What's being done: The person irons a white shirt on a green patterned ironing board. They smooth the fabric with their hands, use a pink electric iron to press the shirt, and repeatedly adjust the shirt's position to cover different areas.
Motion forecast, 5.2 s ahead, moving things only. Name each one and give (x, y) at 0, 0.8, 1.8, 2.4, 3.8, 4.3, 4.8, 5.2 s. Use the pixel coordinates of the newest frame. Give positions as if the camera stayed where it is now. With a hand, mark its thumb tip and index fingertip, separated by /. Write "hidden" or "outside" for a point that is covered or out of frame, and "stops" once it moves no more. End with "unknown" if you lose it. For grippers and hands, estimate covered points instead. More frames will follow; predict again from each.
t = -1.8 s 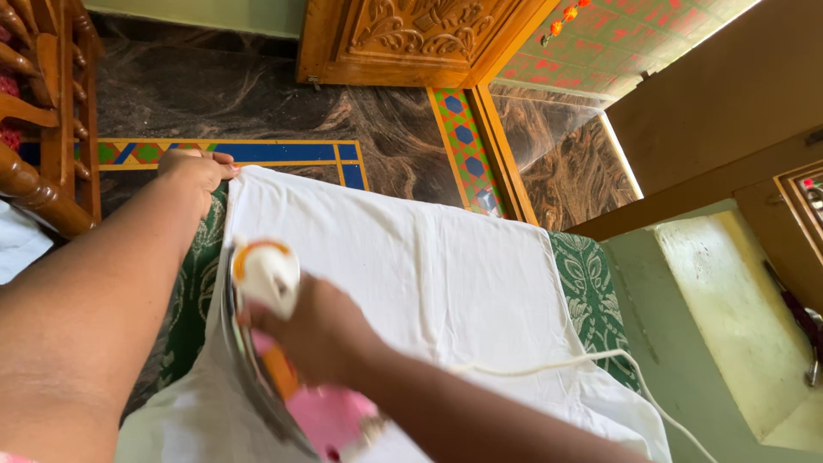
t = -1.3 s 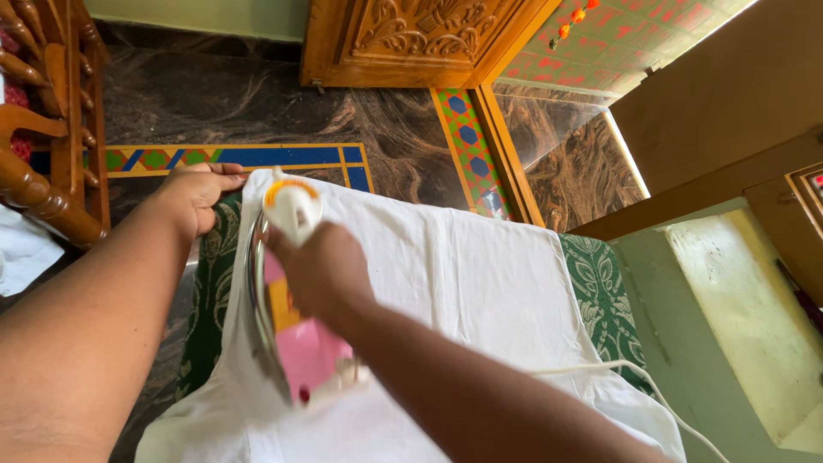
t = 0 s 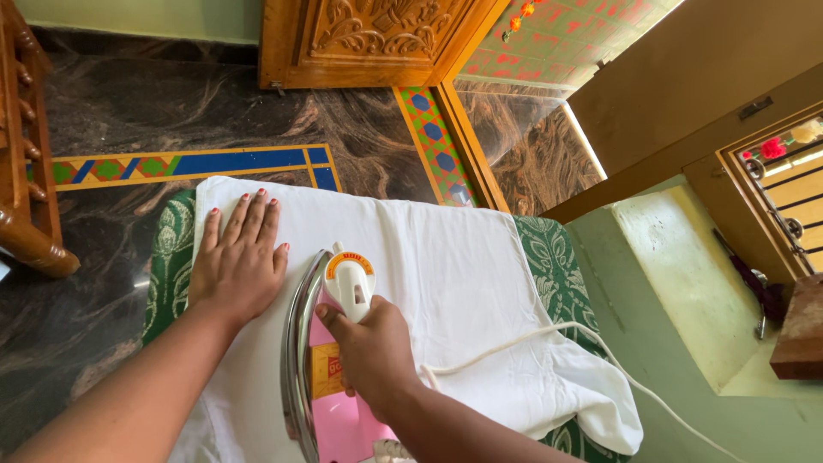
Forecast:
pink electric iron: (332, 367) (327, 233) (302, 305) (289, 212) (284, 218) (313, 280) (339, 354) (352, 260)
white shirt: (386, 324) (386, 324) (376, 349) (360, 348) (370, 338) (372, 324) stops
left hand: (281, 248)/(269, 199) (147, 210)/(146, 178) (219, 392)/(183, 406) (237, 391)/(202, 403) (236, 385)/(196, 392) (158, 250)/(159, 236) (210, 258)/(203, 225) (256, 292)/(238, 246)
right hand: (319, 304)/(339, 324) (310, 197)/(324, 204) (276, 324)/(276, 276) (238, 189)/(265, 166) (234, 182)/(271, 173) (270, 250)/(302, 254) (310, 318)/(341, 308) (330, 212)/(357, 228)

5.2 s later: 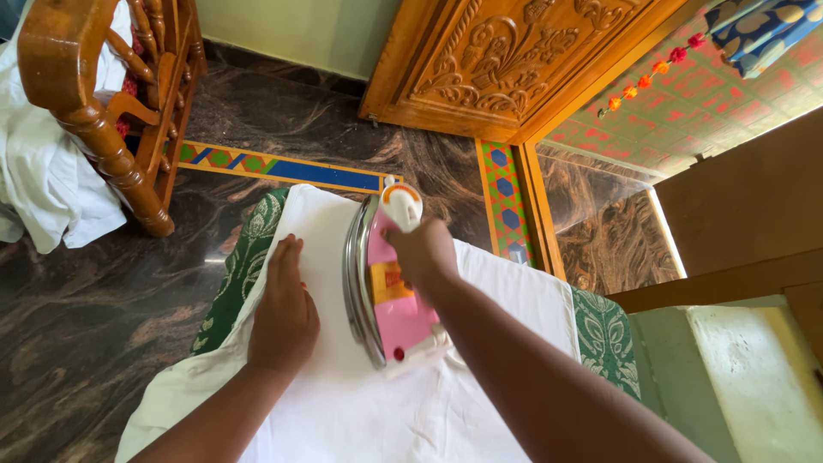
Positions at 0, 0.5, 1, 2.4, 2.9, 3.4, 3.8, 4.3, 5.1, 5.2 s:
pink electric iron: (391, 280) (396, 237) (506, 296) (814, 357) (807, 391) stops
white shirt: (392, 360) (392, 360) (392, 360) (392, 360) (392, 360) (392, 360) (392, 360) (392, 360) (362, 356) (357, 353)
left hand: (299, 286)/(297, 240) (329, 284)/(306, 239) (320, 279)/(301, 233) (461, 339)/(454, 293) (459, 337)/(455, 291) (468, 353)/(468, 309) (447, 358)/(441, 315) (238, 302)/(202, 279) (214, 267)/(186, 281) (184, 286)/(161, 308)
right hand: (383, 231)/(404, 252) (390, 185)/(405, 204) (524, 288)/(529, 292) (820, 374)/outside (819, 412)/outside (788, 416)/outside (694, 426)/(727, 439) (534, 378)/(548, 355) (552, 382)/(559, 385) (561, 406)/(571, 405)

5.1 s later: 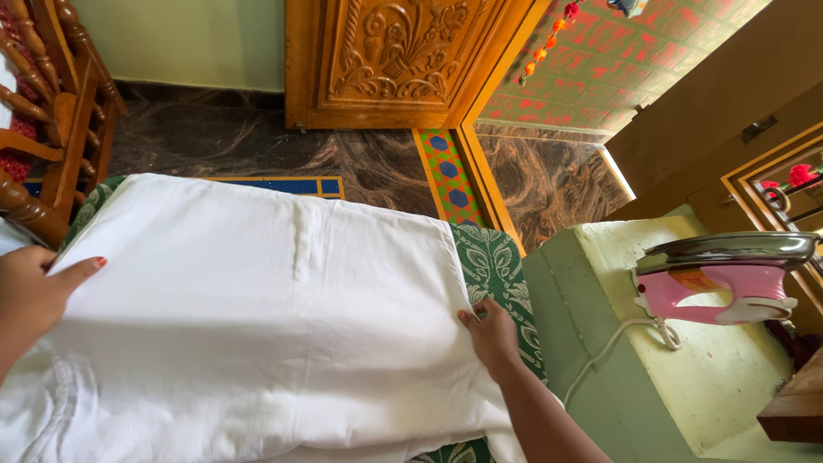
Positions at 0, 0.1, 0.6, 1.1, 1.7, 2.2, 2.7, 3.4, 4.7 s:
white shirt: (276, 328) (274, 327) (280, 342) (284, 338) (284, 338) (284, 338) (286, 325) (286, 329) (301, 334)
left hand: (101, 266)/(78, 285) (79, 290)/(61, 316) (56, 408)/(31, 421) unknown
right hand: (458, 313)/(470, 316) (467, 332)/(481, 332) (479, 434)/(500, 428) (473, 388)/(487, 368) (412, 272)/(433, 238) (332, 296)/(339, 249) (373, 263)/(379, 228) (375, 271)/(380, 240) (196, 409)/(171, 344)

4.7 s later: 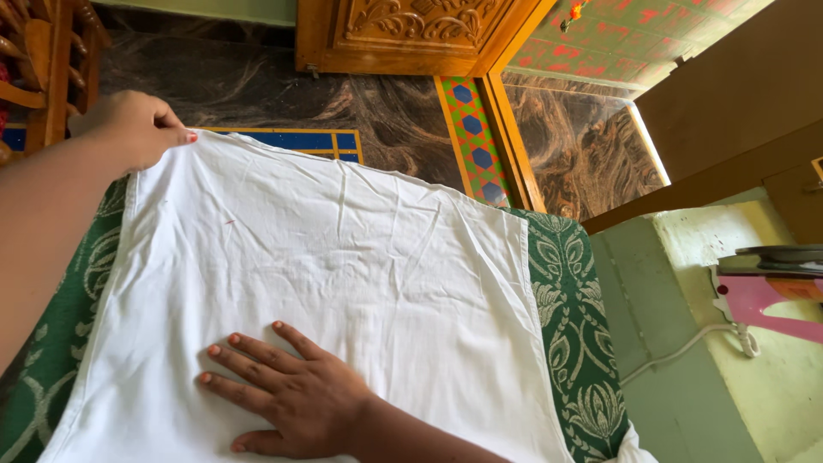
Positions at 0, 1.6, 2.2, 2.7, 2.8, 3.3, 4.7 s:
pink electric iron: (782, 291) (782, 291) (782, 291) (782, 291) (800, 279) (747, 282) (473, 435)
white shirt: (321, 322) (293, 311) stops
left hand: (195, 139)/(178, 144) (167, 313)/(129, 276) (428, 344)/(427, 291) (424, 347)/(428, 293) (424, 350)/(428, 295) (389, 329)/(382, 282) (315, 350)/(306, 292)
right hand: (234, 449)/(201, 376) (478, 346)/(501, 300) (605, 345)/(686, 334) (774, 311)/outside (778, 302)/(813, 311) (752, 271)/(781, 269) (451, 453)/(479, 390)

